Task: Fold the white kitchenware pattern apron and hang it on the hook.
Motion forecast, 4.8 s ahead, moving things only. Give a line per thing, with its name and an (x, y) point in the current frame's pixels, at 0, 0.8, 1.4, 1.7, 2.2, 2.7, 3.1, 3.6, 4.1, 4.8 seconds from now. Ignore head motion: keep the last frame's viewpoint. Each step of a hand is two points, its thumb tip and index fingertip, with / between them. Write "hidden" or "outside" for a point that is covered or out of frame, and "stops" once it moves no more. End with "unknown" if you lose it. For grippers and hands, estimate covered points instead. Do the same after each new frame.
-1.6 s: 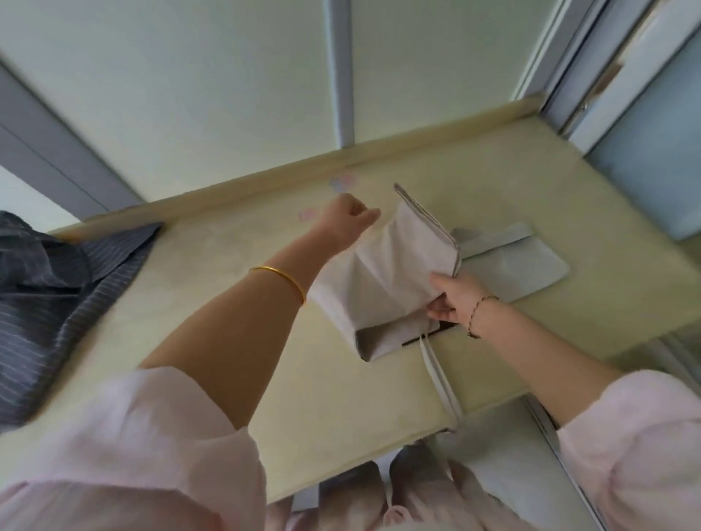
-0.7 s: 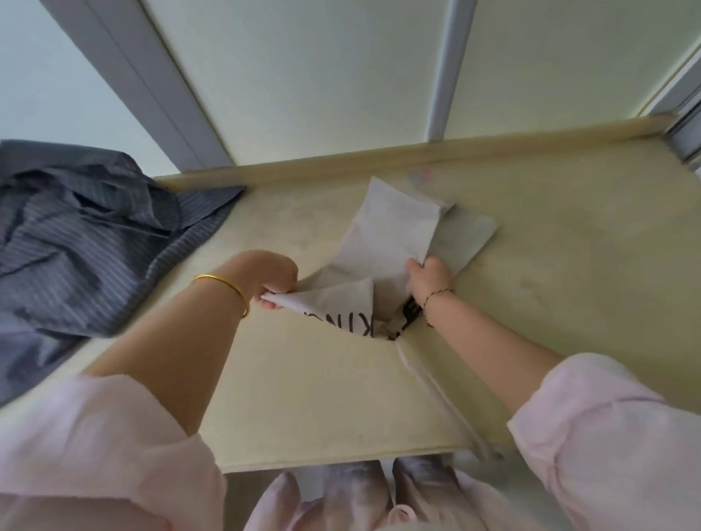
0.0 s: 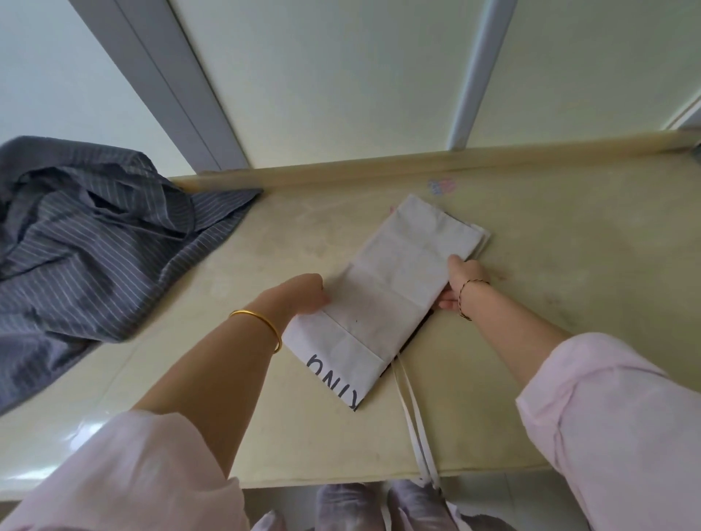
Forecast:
white kitchenware pattern apron: (383, 293) (392, 300) (404, 307) (404, 304) (396, 307) (391, 288) (389, 286) (392, 289) (390, 294) (399, 190)
left hand: (321, 292)/(312, 296) (325, 304)/(318, 318) (357, 322)/(350, 319) (390, 426)/(392, 386) (398, 395)/(399, 387) (331, 235)/(352, 259) (346, 282)/(340, 273) (378, 288)/(377, 242) (367, 247)/(358, 226) (369, 190)/(367, 178)
right hand: (452, 259)/(441, 274) (445, 271)/(461, 277) (447, 275)/(433, 268) (444, 292)/(425, 288) (449, 314)/(423, 315) (419, 279)/(425, 270) (422, 262)/(422, 245) (458, 250)/(471, 248) (404, 247)/(397, 227) (427, 179)/(429, 170)

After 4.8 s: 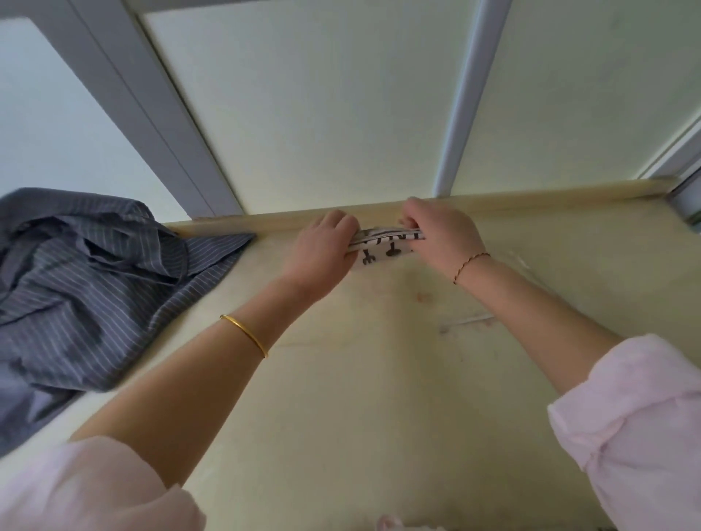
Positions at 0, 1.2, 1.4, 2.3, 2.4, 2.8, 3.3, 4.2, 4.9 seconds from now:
white kitchenware pattern apron: (383, 243) (376, 371) (385, 368) (380, 367) (378, 364) (379, 363) (398, 352) (402, 331) (392, 290)
left hand: (355, 243)/(353, 231) (327, 356)/(320, 345) (383, 407)/(372, 371) (356, 359)/(346, 356) (355, 355)/(343, 348) (357, 348)/(346, 335) (396, 343)/(407, 342) (403, 315)/(421, 316) (388, 280)/(406, 274)
right hand: (410, 233)/(411, 226) (406, 333)/(418, 334) (406, 337)/(419, 330) (402, 350)/(401, 343) (398, 348)/(399, 334) (409, 356)/(405, 339) (411, 339)/(412, 326) (428, 273)/(428, 270) (401, 270)/(406, 268)

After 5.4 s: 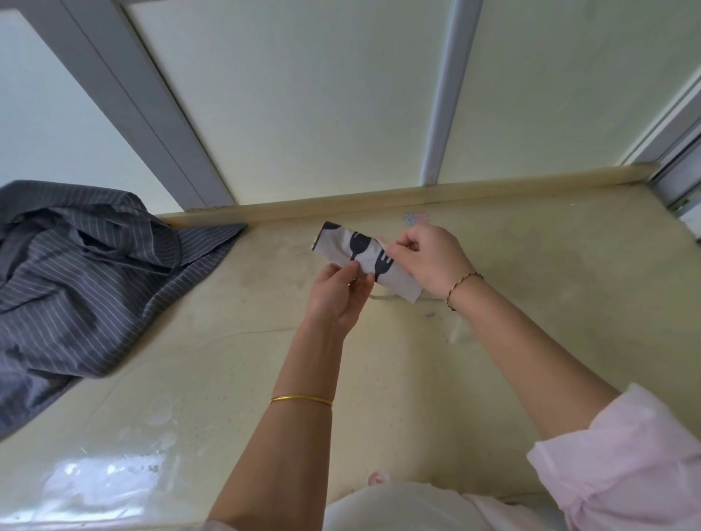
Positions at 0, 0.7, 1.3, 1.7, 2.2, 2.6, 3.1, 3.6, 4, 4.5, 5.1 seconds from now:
white kitchenware pattern apron: (367, 258) (380, 252) (381, 320) (384, 303) (392, 342) (395, 347) stops
left hand: (360, 266)/(360, 264) (363, 258)/(365, 256) (374, 281)/(367, 278) (358, 300)/(368, 298) (392, 306)/(389, 321) (398, 330)/(409, 320) (393, 312)/(404, 320) (402, 333)/(403, 328) (383, 318)/(395, 312) (380, 324)/(386, 314) (385, 321)/(382, 324)
right hand: (388, 242)/(392, 253) (395, 221)/(391, 240) (392, 313)/(394, 310) (392, 309)/(382, 295) (386, 330)/(395, 332) (420, 319)/(416, 317) (415, 322)/(406, 319) (415, 320)/(405, 314) (407, 318)/(396, 318) (396, 320)/(390, 318) (398, 311)/(395, 316)

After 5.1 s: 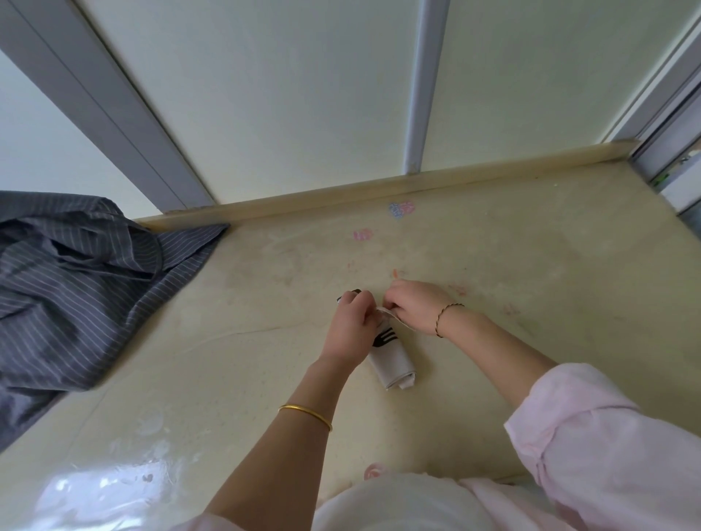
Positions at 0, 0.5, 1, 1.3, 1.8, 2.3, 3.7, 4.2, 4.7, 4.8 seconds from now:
left hand: (375, 313)/(372, 316) (374, 314)/(369, 321) (374, 318)/(372, 322) (372, 307)/(368, 318) (366, 315)/(369, 325) (386, 312)/(383, 304) (389, 285)/(384, 310) (390, 306)/(386, 314) (381, 301)/(380, 309) (380, 303)/(378, 310)
right hand: (387, 303)/(385, 308) (391, 306)/(394, 315) (397, 309)/(411, 306) (394, 310)/(395, 311) (405, 308)/(408, 310) (406, 293)/(392, 293) (402, 296)/(399, 305) (390, 282)/(385, 290) (383, 317)/(387, 309) (382, 316)/(383, 310)

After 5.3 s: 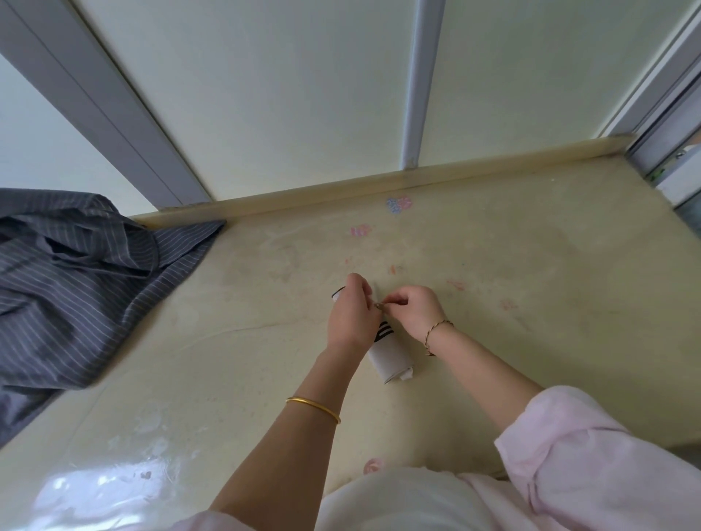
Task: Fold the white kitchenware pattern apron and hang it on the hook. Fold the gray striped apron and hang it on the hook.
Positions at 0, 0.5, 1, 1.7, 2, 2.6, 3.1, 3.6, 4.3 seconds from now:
white kitchenware pattern apron: (381, 334) (385, 333) (378, 331) (351, 189) outside hidden hidden hidden outside
left hand: (365, 307)/(366, 295) (387, 311)/(377, 308) (361, 307)/(363, 311) (327, 159)/(320, 153) outside unknown
right hand: (383, 305)/(380, 305) (388, 311)/(392, 310) (409, 306)/(415, 294) (349, 172)/(346, 186) outside unknown

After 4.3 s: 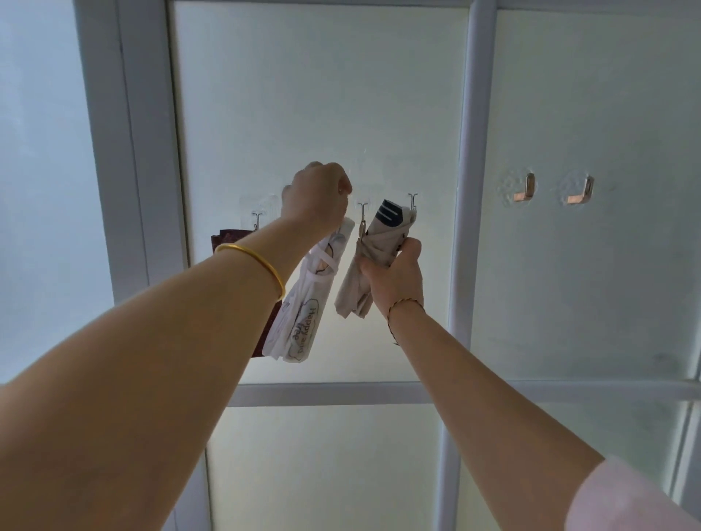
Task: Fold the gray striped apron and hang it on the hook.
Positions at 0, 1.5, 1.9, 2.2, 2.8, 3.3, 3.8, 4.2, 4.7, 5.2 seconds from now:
left hand: (331, 185)/(347, 189) outside outside outside outside outside outside outside unknown
right hand: (363, 245)/(389, 247) outside outside outside outside outside outside outside unknown

